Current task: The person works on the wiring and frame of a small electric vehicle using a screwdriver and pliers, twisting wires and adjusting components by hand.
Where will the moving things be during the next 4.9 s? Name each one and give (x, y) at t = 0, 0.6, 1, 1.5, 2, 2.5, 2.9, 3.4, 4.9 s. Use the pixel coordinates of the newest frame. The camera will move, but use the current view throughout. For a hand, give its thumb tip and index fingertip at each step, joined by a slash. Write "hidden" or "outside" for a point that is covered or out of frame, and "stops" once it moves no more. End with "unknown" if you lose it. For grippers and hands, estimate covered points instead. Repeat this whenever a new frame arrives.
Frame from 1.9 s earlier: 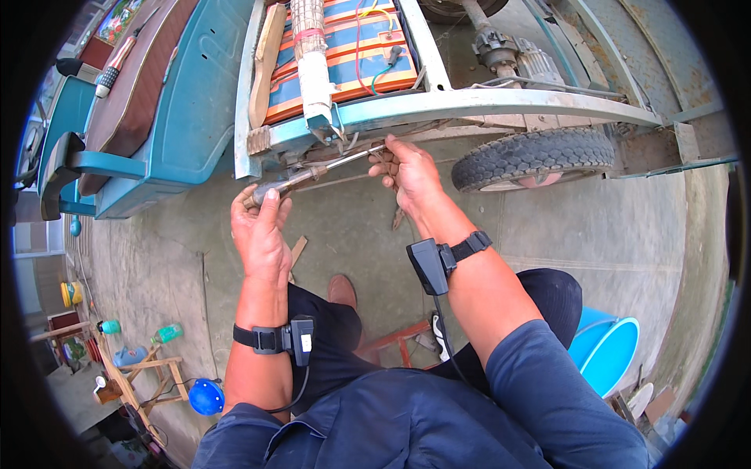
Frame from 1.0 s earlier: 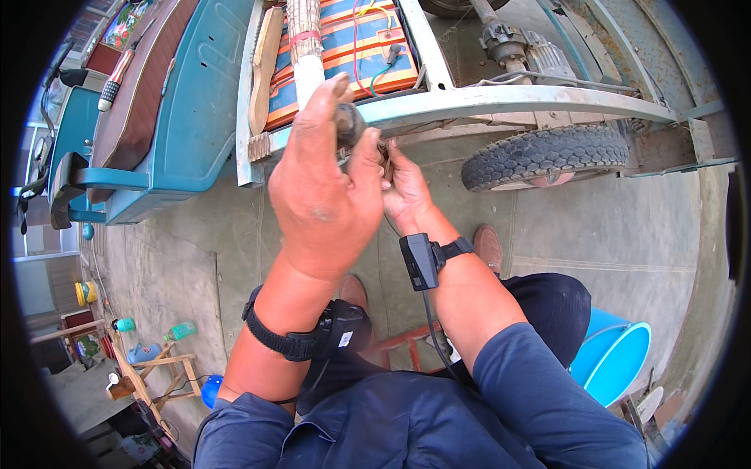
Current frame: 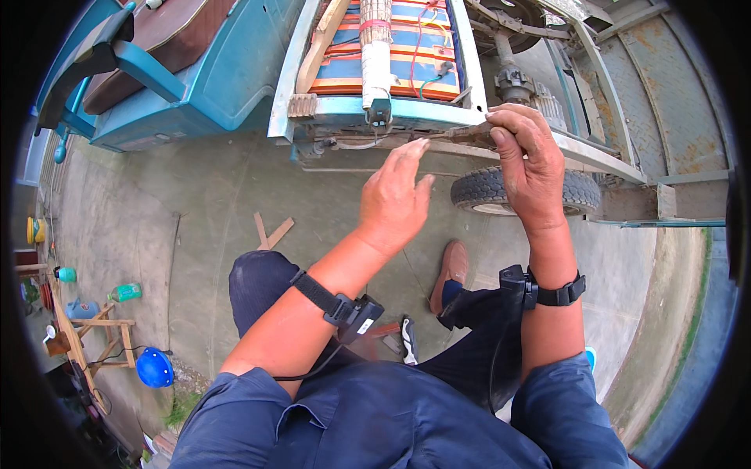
long screwdriver with dark handle: (469, 136) (477, 135) (481, 139) (480, 147) (472, 153) (471, 152) (472, 151) (491, 167) (478, 176)
thin metal wire: (407, 260) (407, 260) (394, 211) (393, 212) (393, 209) (406, 211) (412, 212) (406, 211) (410, 187)
left hand: (428, 178)/(425, 142) (383, 213)/(377, 192) (392, 206)/(397, 201) (390, 206)/(394, 203) (390, 209)/(394, 204) (405, 213)/(411, 209) (413, 214)/(417, 210) (408, 203)/(413, 210) (329, 154)/(333, 153)
right hand: (496, 129)/(493, 116) (539, 127)/(532, 122) (536, 138)/(534, 130) (499, 159)/(507, 148) (493, 170)/(502, 161) (480, 163)/(490, 156) (480, 164)/(489, 153) (501, 179)/(517, 178) (470, 201)/(479, 204)

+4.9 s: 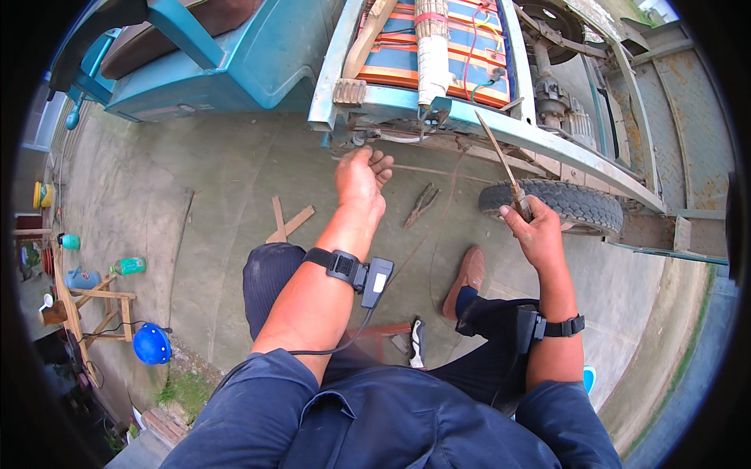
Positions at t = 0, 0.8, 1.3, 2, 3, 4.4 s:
long screwdriver with dark handle: (515, 188) (523, 182) (519, 176) (512, 180) (430, 201) (384, 173)
thin metal wire: (451, 205) (451, 205) (451, 205) (451, 205) (451, 205) (431, 226)
left hand: (365, 145)/(368, 145) (334, 106)/(344, 109) (333, 98)/(347, 96) (334, 102)/(338, 91) (434, 273)/(426, 235) (362, 199)/(358, 185)
right hand: (505, 212)/(513, 215) (507, 203)/(516, 213) (501, 200)/(508, 205) (493, 201)/(499, 206) (424, 236)/(410, 223) (443, 173)/(457, 154)

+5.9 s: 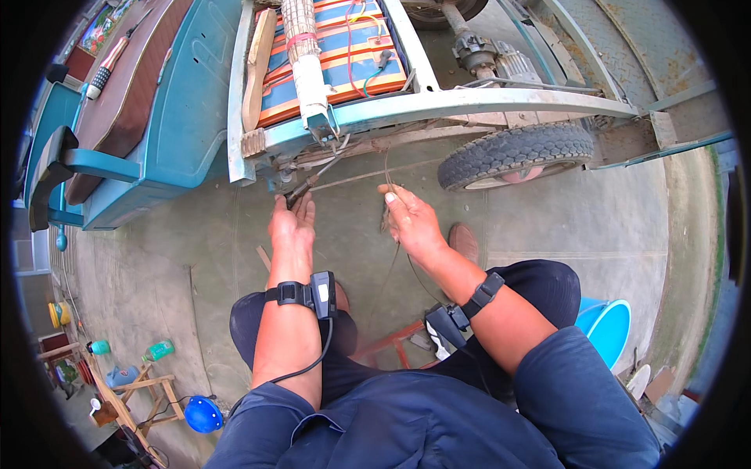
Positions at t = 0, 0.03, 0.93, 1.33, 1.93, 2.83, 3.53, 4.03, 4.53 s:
long screwdriver with dark handle: (311, 182) (314, 181) (333, 175) (336, 172) (345, 170) (326, 175) (324, 183) (319, 175) (387, 146)
thin metal wire: (391, 193) (392, 194) (389, 182) (387, 181) (389, 182) (392, 182) (394, 185) (387, 186) (409, 272)
left hand: (277, 195)/(290, 192) (281, 194)/(294, 190) (316, 169)/(323, 164) (324, 161)/(327, 158) (329, 168)/(335, 164) (303, 180)/(307, 175) (297, 194)/(296, 189) (318, 177)/(298, 170) (415, 143)/(392, 121)

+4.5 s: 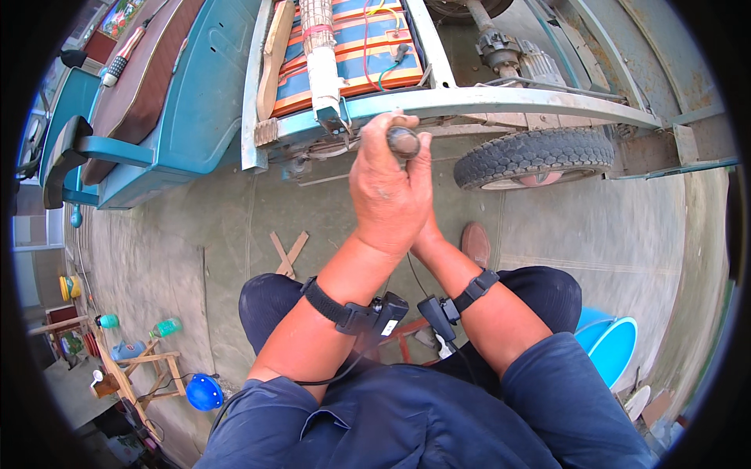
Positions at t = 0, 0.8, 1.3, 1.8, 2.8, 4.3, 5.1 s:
long screwdriver with dark handle: (399, 142) (508, 134) (511, 140) (515, 140) (213, 216) (226, 240) (226, 236)
thin metal wire: (414, 270) (380, 171) (389, 167) (387, 176) (355, 228) stops
left hand: (427, 140)/(404, 117) (485, 138)/(492, 118) (492, 143)/(494, 132) (496, 149)/(499, 125) (245, 205)/(214, 190) (240, 232)/(227, 224) (242, 228)/(229, 220)
right hand: (390, 188)/(383, 184) (388, 188)/(377, 192) (388, 187)/(376, 187) (388, 187)/(378, 187) (401, 124)/(386, 128) (440, 111)/(425, 111) (441, 106)/(432, 108)

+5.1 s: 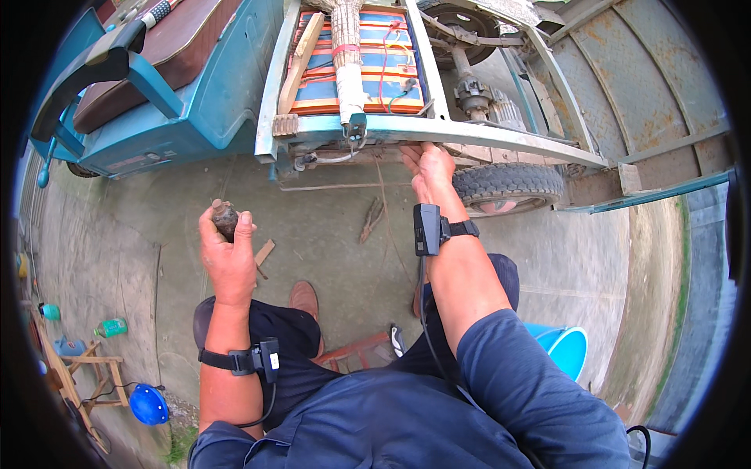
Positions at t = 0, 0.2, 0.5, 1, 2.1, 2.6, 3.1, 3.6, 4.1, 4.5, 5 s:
long screwdriver with dark handle: (225, 219) (226, 220) (230, 219) (231, 216) (239, 325) (256, 327) (238, 296) stops
thin metal wire: (384, 199) (384, 199) (384, 199) (377, 212) (364, 215) (379, 210) (384, 206) stops
left hand: (243, 214)/(226, 206) (244, 212)/(227, 204) (247, 212)/(231, 204) (247, 211)/(229, 203) (231, 338)/(235, 339) (251, 343)/(247, 344) (219, 268)/(222, 264) (265, 265)/(260, 250) (261, 257)/(257, 242) (260, 251)/(255, 238) (257, 251)/(251, 239)
right hand: (423, 136)/(414, 137) (425, 138)/(416, 140) (383, 154)/(378, 160) (380, 190)/(370, 195) (400, 211)/(397, 226) (402, 211)/(403, 225) (387, 201)/(393, 212) (388, 204)/(374, 218) (368, 238)/(365, 222) (363, 233)/(364, 222) (367, 238)/(367, 231)

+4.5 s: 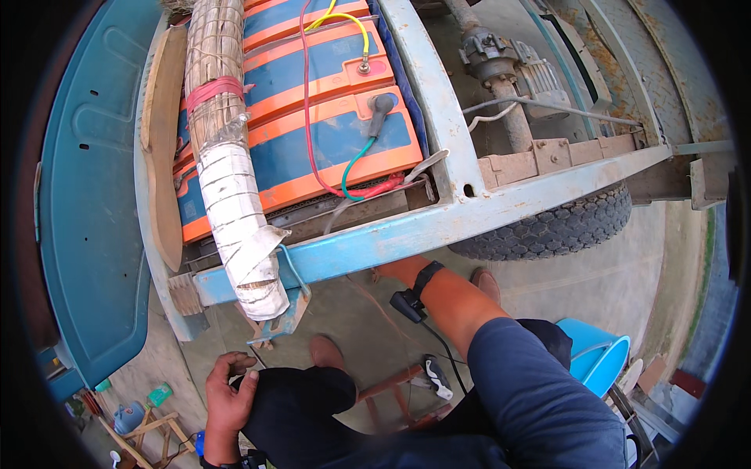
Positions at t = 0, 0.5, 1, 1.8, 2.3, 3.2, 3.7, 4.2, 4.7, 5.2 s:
rusty pliers: hidden hidden hidden hidden hidden (412, 253) (479, 316) outside outside (311, 390)
left hand: (254, 375)/(243, 358) (250, 376)/(239, 360) (248, 377)/(239, 363) (249, 373)/(241, 362) (248, 371)/(241, 360) (268, 391)/(259, 378) (258, 393)/(246, 382) outside outside/(353, 464) (331, 400)/(333, 381)
right hand: (374, 265)/(372, 248) (380, 267)/(378, 255) (370, 258)/(370, 248) (405, 238)/(409, 228) (409, 241)/(414, 230) (413, 265)/(410, 259) (476, 319)/(472, 310) outside outside (386, 287)/(386, 252)

